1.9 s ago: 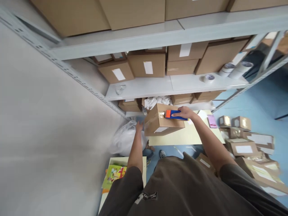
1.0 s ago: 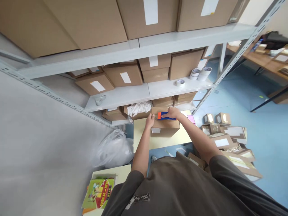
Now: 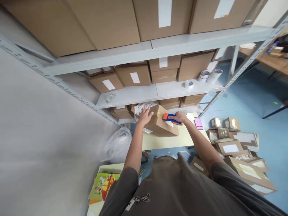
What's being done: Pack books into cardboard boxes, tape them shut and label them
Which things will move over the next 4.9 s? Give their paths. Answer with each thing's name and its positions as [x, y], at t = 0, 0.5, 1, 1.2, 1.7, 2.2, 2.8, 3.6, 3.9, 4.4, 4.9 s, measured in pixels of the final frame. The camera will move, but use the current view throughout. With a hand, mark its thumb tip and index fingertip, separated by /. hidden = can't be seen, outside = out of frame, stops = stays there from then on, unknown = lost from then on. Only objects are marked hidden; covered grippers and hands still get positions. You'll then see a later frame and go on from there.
brown cardboard box: [160, 122] [153, 124] [159, 127] [161, 127] [163, 126] [163, 127] [162, 126] [162, 126] [157, 125] [162, 120] [157, 123]
orange and blue tape dispenser: [171, 118] [154, 118] [156, 125] [157, 125] [188, 122] [191, 122] [188, 125] [188, 126] [182, 123] [167, 112] [153, 116]
left hand: [151, 113]/[149, 106] [146, 129]/[144, 113] [152, 134]/[150, 121] [154, 133]/[151, 121] [151, 137]/[151, 121] [150, 137]/[150, 120] [149, 135]/[149, 120] [151, 125]/[144, 123] [144, 124]/[138, 122] [149, 123]/[144, 121] [144, 114]/[142, 112]
right hand: [168, 117]/[175, 120] [150, 119]/[156, 116] [151, 127]/[156, 123] [153, 127]/[158, 122] [184, 123]/[191, 122] [189, 123]/[195, 121] [185, 124]/[191, 125] [185, 125]/[191, 128] [179, 122]/[186, 124] [164, 112]/[171, 114] [149, 117]/[155, 113]

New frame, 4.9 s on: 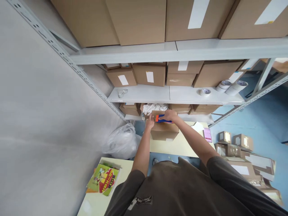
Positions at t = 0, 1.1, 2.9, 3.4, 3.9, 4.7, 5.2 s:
brown cardboard box: [164, 127] hidden [166, 129] [169, 142] [171, 136] [169, 128] [169, 128]
orange and blue tape dispenser: [162, 119] [197, 140] [196, 144] stops
right hand: [158, 119]/[165, 116] [196, 142]/[196, 142] [179, 134]/[181, 127] [185, 153]/[186, 142] [181, 154]/[183, 143] [190, 138]/[194, 130] [198, 134]/[200, 128]

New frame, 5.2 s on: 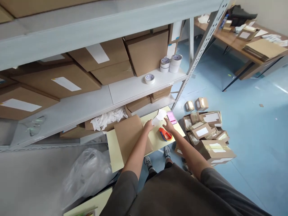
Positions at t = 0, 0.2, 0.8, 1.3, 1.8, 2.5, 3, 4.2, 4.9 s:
white label: hidden hidden hidden hidden [154, 123] [154, 121] [150, 123] [118, 143] [120, 147]
left hand: [154, 126]/[153, 121] [156, 125]/[153, 119] [159, 119]/[157, 114] [156, 125]/[155, 117] [158, 121]/[154, 116] [152, 119]/[152, 119] [149, 121]/[148, 121] [119, 146]/[120, 145] [122, 156]/[124, 155]
right hand: [163, 126]/[164, 118] [162, 124]/[162, 117] [163, 120]/[163, 120] [165, 124]/[163, 119] [165, 123]/[164, 118] [159, 117]/[158, 118] [156, 117]/[157, 117] [122, 147]/[126, 147] [131, 155]/[133, 154]

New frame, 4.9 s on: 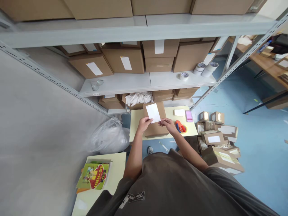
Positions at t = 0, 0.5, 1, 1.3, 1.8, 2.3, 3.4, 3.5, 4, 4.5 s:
white label: [153, 113] [159, 113] [164, 117] [172, 118] [174, 118] [175, 119] [175, 124] [173, 123] [140, 110] [136, 110]
white label backing paper: hidden hidden hidden hidden hidden hidden hidden [177, 123] [157, 107] hidden
left hand: [154, 119]/[152, 121] [160, 119]/[158, 121] [163, 119]/[157, 114] [171, 122]/[169, 121] [172, 121]/[171, 121] [174, 121]/[173, 123] [177, 123]/[175, 125] [170, 121]/[169, 122] [137, 113]/[138, 113] [135, 116]/[138, 115]
right hand: [160, 121]/[160, 122] [167, 121]/[166, 123] [170, 121]/[169, 123] [171, 121]/[170, 124] [173, 121]/[171, 123] [174, 122]/[173, 124] unknown

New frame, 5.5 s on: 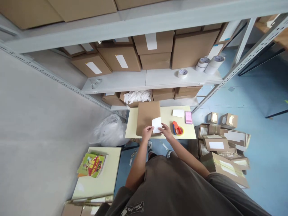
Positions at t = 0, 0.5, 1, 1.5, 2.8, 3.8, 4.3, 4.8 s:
brown cardboard box: [148, 118] [148, 118] [148, 118] [148, 118] [148, 118] [141, 120] [130, 121] [156, 122]
left hand: [153, 127]/[153, 128] [153, 126]/[153, 127] [153, 128]/[154, 129] [153, 128]/[154, 129] [155, 126]/[155, 120] [135, 126]/[135, 121] [126, 129]/[123, 123] [145, 135]/[143, 123]
right hand: [158, 127]/[159, 126] [160, 130]/[161, 132] [161, 131]/[161, 133] [161, 131]/[161, 133] [157, 127]/[159, 120] [147, 133]/[150, 128] [134, 129]/[140, 122] [157, 141]/[167, 132]

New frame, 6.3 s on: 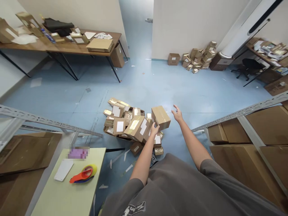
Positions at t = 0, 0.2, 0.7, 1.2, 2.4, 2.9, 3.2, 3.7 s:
brown cardboard box: [161, 118] [169, 121] [169, 121] [169, 121] [169, 121] [169, 121] [169, 121] hidden
orange and blue tape dispenser: [84, 175] [84, 175] [84, 175] [84, 175] [82, 175] outside outside outside
left hand: [160, 124]/[155, 121] [148, 124]/[145, 120] [100, 149]/[96, 145] outside [57, 211]/[51, 210] outside outside outside
right hand: [172, 110]/[173, 105] [161, 109]/[161, 103] [115, 134]/[113, 127] [48, 199]/[42, 191] [87, 179]/[84, 175] outside outside outside

